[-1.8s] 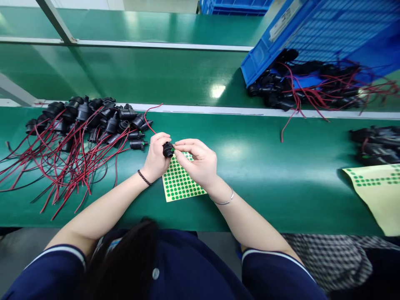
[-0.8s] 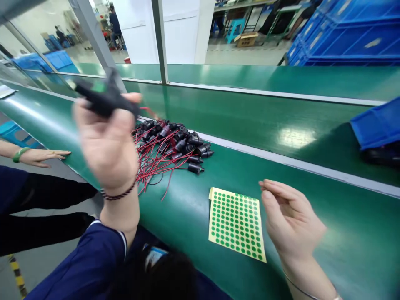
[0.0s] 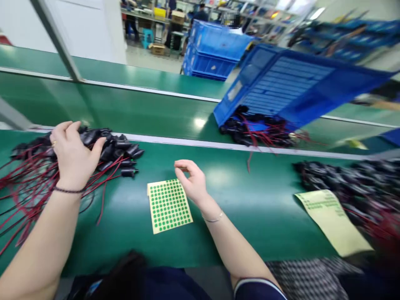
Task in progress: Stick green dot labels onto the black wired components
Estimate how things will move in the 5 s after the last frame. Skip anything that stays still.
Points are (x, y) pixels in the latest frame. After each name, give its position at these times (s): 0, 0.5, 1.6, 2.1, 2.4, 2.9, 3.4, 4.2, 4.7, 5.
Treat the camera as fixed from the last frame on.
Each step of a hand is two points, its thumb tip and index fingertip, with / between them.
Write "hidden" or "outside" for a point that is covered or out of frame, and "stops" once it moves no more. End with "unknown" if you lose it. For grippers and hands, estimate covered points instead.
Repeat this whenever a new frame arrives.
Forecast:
black component with red wire: hidden hidden (173, 149) (149, 163) (150, 164) (154, 169) (159, 175) stops
left hand: (114, 143)/(93, 127) (159, 171)/(158, 166) (175, 163)/(179, 160) (160, 167)/(151, 159) (159, 169)/(152, 158) (161, 171)/(158, 164) (162, 178)/(162, 172) stops
right hand: (179, 169)/(176, 166) (244, 134)/(250, 131) (182, 150)/(176, 152) (174, 178)/(172, 177) (170, 182)/(168, 180) (169, 182)/(168, 184) (166, 178)/(168, 180) (167, 179)/(167, 180) (165, 180)/(165, 177) (166, 180)/(165, 176)

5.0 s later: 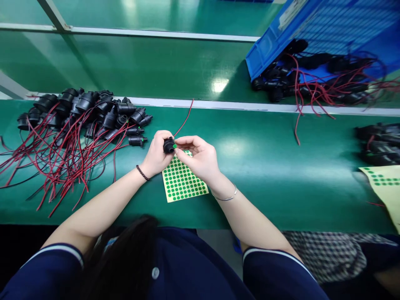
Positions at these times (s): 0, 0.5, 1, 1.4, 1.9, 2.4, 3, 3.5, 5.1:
black component with red wire: (169, 145) (170, 146) (171, 150) (171, 151) (170, 150) (172, 150) (155, 132) hidden (155, 127)
green dot label: (175, 146) (176, 146) hidden hidden hidden hidden (154, 129) hidden hidden
left hand: (172, 148)/(172, 141) (173, 147)/(172, 139) (174, 149)/(175, 142) (175, 149)/(173, 143) (175, 150)/(172, 142) (172, 148)/(175, 144) (168, 135)/(159, 127) unknown
right hand: (175, 150)/(175, 145) (180, 147)/(177, 150) (180, 149)/(177, 152) (180, 150)/(178, 153) (180, 151)/(176, 153) (181, 153)/(175, 153) (191, 137)/(189, 131) (198, 133)/(198, 129) (251, 91)/(258, 84)

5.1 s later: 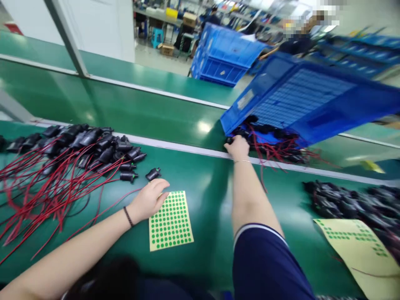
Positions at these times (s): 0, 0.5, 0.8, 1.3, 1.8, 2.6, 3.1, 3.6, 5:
black component with red wire: hidden (226, 153) (162, 172) (154, 174) (156, 174) (160, 187) (161, 188) (163, 188) (165, 193)
left hand: (167, 195)/(170, 189) (165, 184)/(169, 172) (166, 176)/(165, 166) (162, 179)/(159, 167) (163, 180)/(158, 169) (161, 190)/(164, 183) (163, 189)/(165, 184) (162, 189)/(166, 183) (161, 190)/(171, 184)
right hand: (226, 145)/(230, 141) (229, 153)/(235, 153) (171, 174)/(173, 173) (173, 196)/(172, 194) (174, 196)/(174, 199) (167, 193)/(171, 194) (167, 194)/(169, 195) (169, 193)/(170, 194) (171, 194)/(168, 193)

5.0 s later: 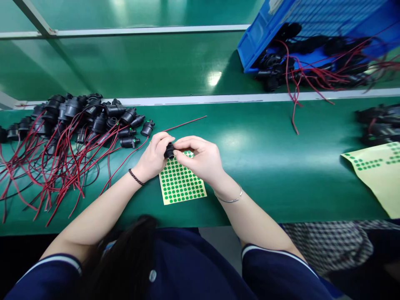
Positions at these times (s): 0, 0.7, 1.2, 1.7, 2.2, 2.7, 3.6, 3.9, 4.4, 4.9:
black component with red wire: (169, 151) (166, 150) (164, 151) (167, 153) (166, 153) (170, 154) (170, 153) (170, 153) (133, 125) (142, 128)
green dot label: hidden (171, 152) (169, 150) hidden hidden hidden hidden hidden (131, 122) hidden
left hand: (165, 150)/(174, 141) (172, 150)/(172, 144) (168, 148)/(168, 143) (168, 148)/(170, 146) (168, 147)/(170, 144) (169, 147)/(173, 146) (170, 148)/(174, 146) (170, 148)/(173, 146) (148, 125)/(120, 117) unknown
right hand: (176, 151)/(172, 150) (174, 151)/(173, 150) (175, 152)/(171, 154) (176, 154)/(169, 155) (175, 153)/(169, 152) (176, 154)/(170, 159) (176, 152)/(172, 156) (175, 152)/(172, 156) (198, 133)/(195, 128) (196, 131)/(193, 129)

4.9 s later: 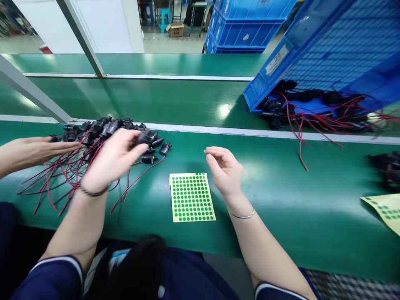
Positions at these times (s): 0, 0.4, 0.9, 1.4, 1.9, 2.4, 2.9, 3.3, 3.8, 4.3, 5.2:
black component with red wire: (163, 148) (164, 149) (171, 152) stops
black component with red wire: hidden hidden hidden hidden (274, 117) (200, 154) (186, 158) (185, 156) (179, 160) (183, 164) (183, 165)
green dot label: hidden hidden hidden hidden hidden hidden hidden hidden (197, 168) (189, 169) hidden
right hand: (209, 156)/(205, 154) (209, 152)/(207, 150) (276, 115)/(274, 111) (267, 104)/(270, 102) (268, 124)/(275, 114) (207, 156)/(192, 145) (200, 175)/(198, 173) (197, 177)/(195, 175) (195, 169)/(198, 170) (188, 169)/(191, 169) (190, 169)/(190, 171)

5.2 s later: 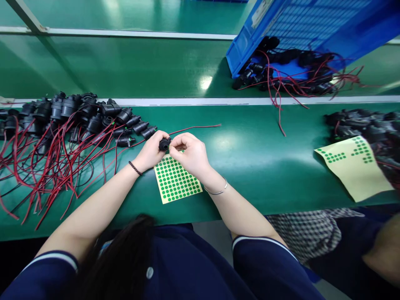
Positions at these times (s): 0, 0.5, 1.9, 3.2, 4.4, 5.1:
right hand: (172, 147)/(171, 150) (167, 146)/(172, 141) (173, 145)/(172, 147) (173, 147)/(168, 150) stops

